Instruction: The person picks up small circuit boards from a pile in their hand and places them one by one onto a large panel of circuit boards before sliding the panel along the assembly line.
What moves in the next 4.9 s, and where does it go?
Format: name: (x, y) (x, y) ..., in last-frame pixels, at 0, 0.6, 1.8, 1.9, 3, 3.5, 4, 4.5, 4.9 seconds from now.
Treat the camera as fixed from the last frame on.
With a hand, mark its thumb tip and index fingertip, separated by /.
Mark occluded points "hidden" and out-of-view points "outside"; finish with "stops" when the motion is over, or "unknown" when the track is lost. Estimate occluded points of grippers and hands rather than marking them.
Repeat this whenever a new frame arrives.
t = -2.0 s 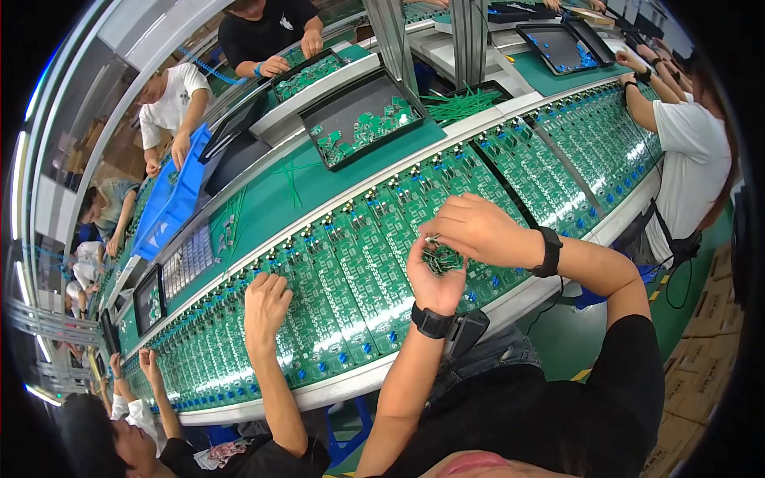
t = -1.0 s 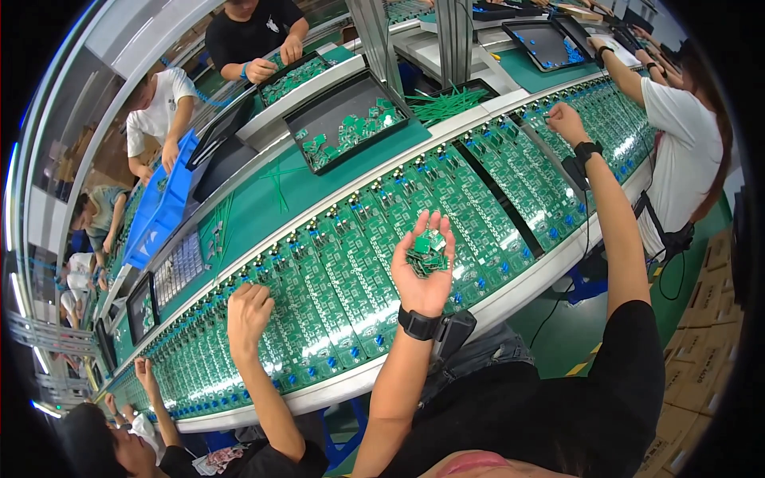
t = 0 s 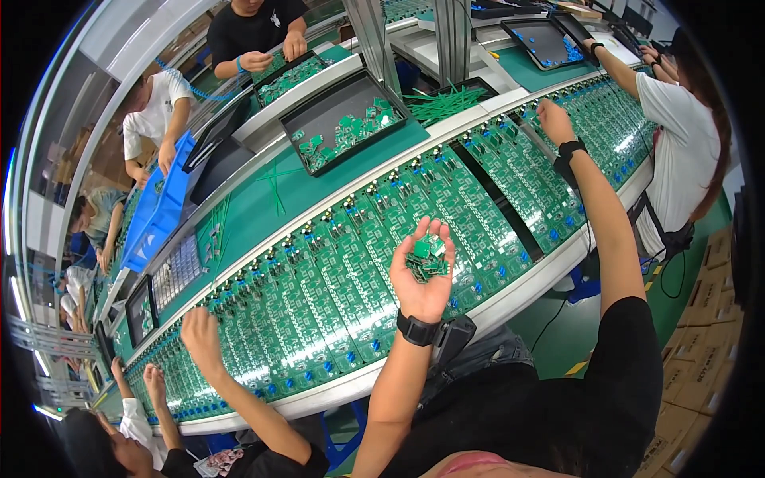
pile of small green circuit boards: (427, 258) (430, 258) (435, 255) (435, 256) (440, 253) (444, 251) (443, 252) (446, 252) (450, 253)
small green circuit board: (537, 111) (531, 111) (523, 112) (523, 112) (519, 112) (517, 114) hidden hidden hidden
small green circuit board: hidden hidden hidden hidden hidden hidden (438, 238) (492, 138) (516, 122)
left hand: (410, 239)/(422, 219) (411, 236)/(429, 219) (420, 234)/(431, 217) (420, 234)/(431, 218) (420, 231)/(438, 217) (424, 227)/(441, 210) (427, 229)/(443, 207) (433, 230)/(444, 227) (436, 229)/(446, 228)
right hand: (543, 112)/(541, 110) (537, 113)/(535, 112) (529, 114)/(528, 113) (528, 114)/(527, 113) (524, 117)/(522, 116) (519, 120)/(521, 116) (451, 243)/(443, 227) (501, 144)/(499, 140) (521, 125)/(517, 119)

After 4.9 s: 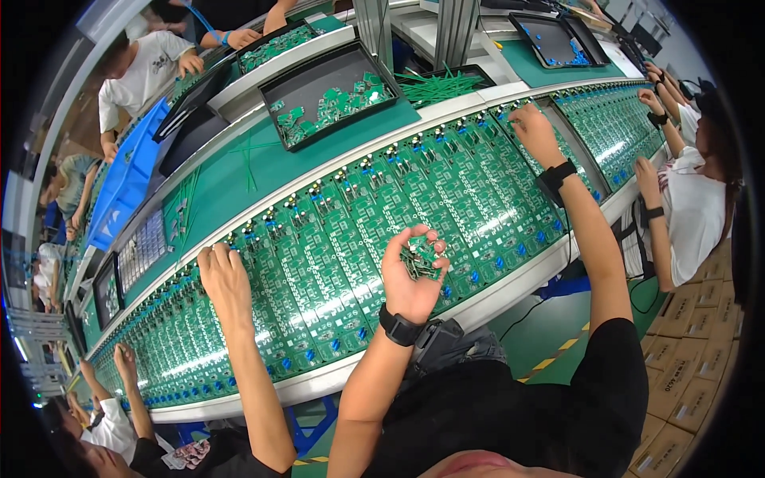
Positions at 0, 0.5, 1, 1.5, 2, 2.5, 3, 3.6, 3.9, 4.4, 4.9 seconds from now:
pile of small green circuit boards: (421, 258) (423, 256) (424, 253) (424, 251) (424, 249) (420, 243) (421, 245) (430, 240) stops
small green circuit board: hidden hidden hidden hidden hidden (423, 225) (414, 226) (530, 108) (530, 107) (527, 102) (522, 99)
right hand: (516, 125)/(512, 118) (516, 125)/(511, 118) (515, 120)/(511, 116) (516, 117)/(511, 115) (512, 114)/(508, 112) (439, 233)/(428, 214) (435, 234)/(427, 223) (532, 112)/(532, 104) (532, 113)/(532, 107) (531, 109)/(530, 102) (530, 104)/(526, 99)

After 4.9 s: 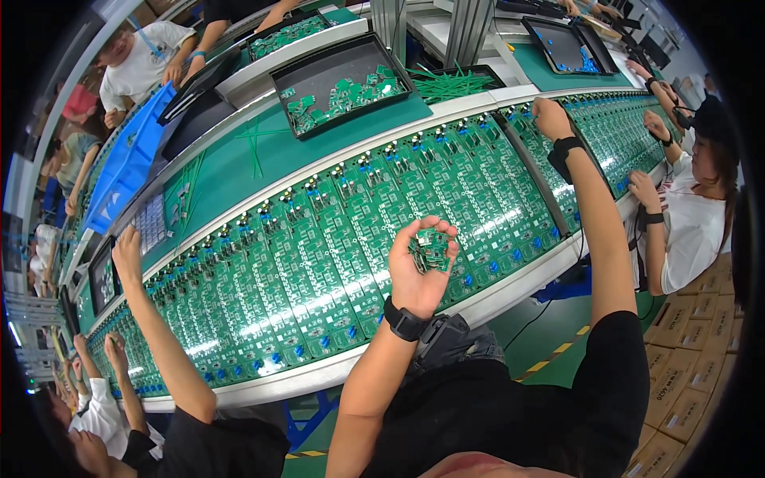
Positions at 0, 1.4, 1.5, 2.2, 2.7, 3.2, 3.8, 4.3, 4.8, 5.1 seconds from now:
pile of small green circuit boards: (430, 250) (433, 246) (432, 247) (438, 246) (429, 239) (431, 241) (439, 246) (446, 247) stops
small green circuit board: hidden hidden hidden hidden hidden (427, 220) (481, 148) (523, 118) (524, 116) (518, 111)
left hand: (415, 222)/(431, 220) (422, 219)/(434, 219) (422, 219)/(433, 219) (424, 219)/(438, 214) (413, 214)/(433, 187) (418, 212)/(437, 188) (427, 216)/(440, 217) (434, 218)/(447, 219) (437, 218)/(452, 219) (435, 215)/(451, 205)
right hand: (541, 116)/(537, 111) (538, 107)/(539, 108) (538, 107)/(540, 109) (523, 109)/(527, 109) (475, 183)/(471, 170) (449, 233)/(438, 220) (489, 153)/(484, 148) (527, 121)/(524, 115) (526, 119)/(526, 115) (522, 115)/(522, 112)

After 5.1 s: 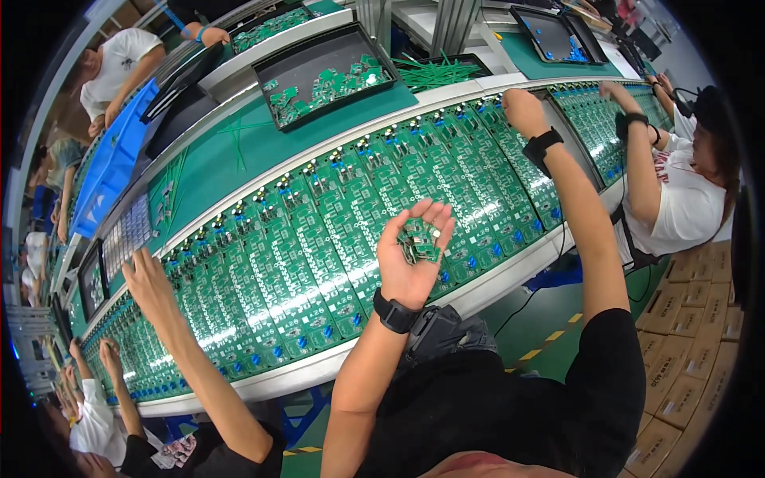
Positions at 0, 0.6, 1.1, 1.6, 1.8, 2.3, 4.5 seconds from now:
pile of small green circuit boards: (418, 241) (414, 239) (417, 238) (432, 241) (451, 251) (436, 240) (439, 231)
small green circuit board: hidden (414, 224) (413, 221) (480, 160) (501, 139) (529, 99) (519, 89)
left hand: (407, 212)/(425, 202) (399, 209)/(421, 184) (399, 208)/(417, 190) (428, 209)/(434, 224) (456, 217)/(451, 241) (437, 207)/(437, 228) (440, 199)/(442, 216)
right hand: (508, 106)/(508, 103) (434, 233)/(433, 219) (442, 224)/(436, 211) (485, 177)/(479, 160) (509, 143)/(504, 133) (531, 101)/(531, 99) (525, 92)/(524, 91)

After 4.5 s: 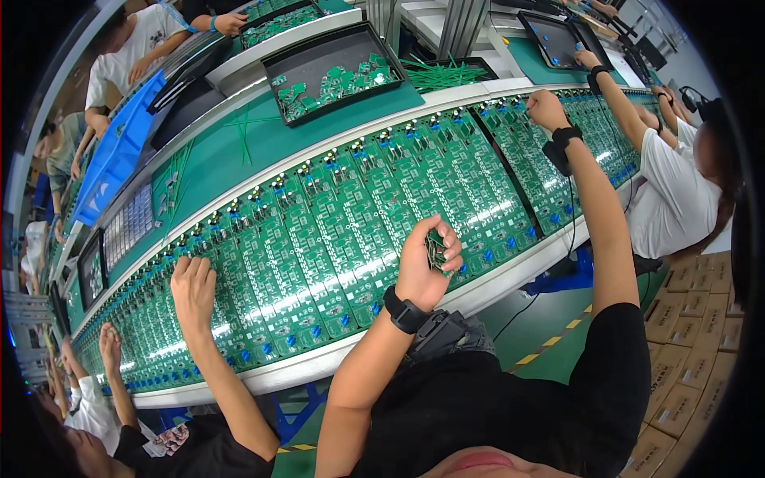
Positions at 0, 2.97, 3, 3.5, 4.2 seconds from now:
pile of small green circuit boards: (435, 250) hidden hidden (456, 243) (458, 236)
small green circuit board: (527, 105) (525, 99) (525, 99) (522, 98) (515, 88)
right hand: (533, 108)/(531, 107) (530, 100)/(529, 100) (530, 100)/(529, 100) (527, 97)/(526, 98) (517, 93)/(517, 88)

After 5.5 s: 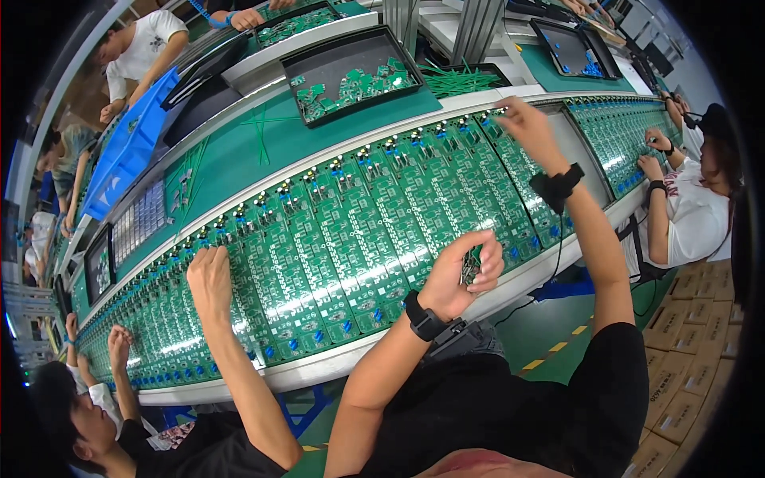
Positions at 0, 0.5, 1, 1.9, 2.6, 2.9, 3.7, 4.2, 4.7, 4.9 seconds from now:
pile of small green circuit boards: (470, 265) (466, 260) hidden hidden hidden (469, 258) (456, 245) (441, 234) stops
large green circuit board panel: (526, 174) (526, 174) (526, 174) (526, 174) (540, 173) (540, 174) (541, 175) (551, 167) stops
small green circuit board: (496, 112) (529, 116) (528, 112) hidden hidden hidden hidden hidden hidden hidden
right hand: (502, 117)/(499, 108) (531, 121)/(531, 115) (530, 117)/(530, 114) (586, 138)/(603, 143) (567, 155)/(581, 165) (562, 157)/(575, 172) (558, 164)/(568, 162) (470, 250)/(464, 234) (472, 239)/(460, 228) (470, 240)/(451, 231)

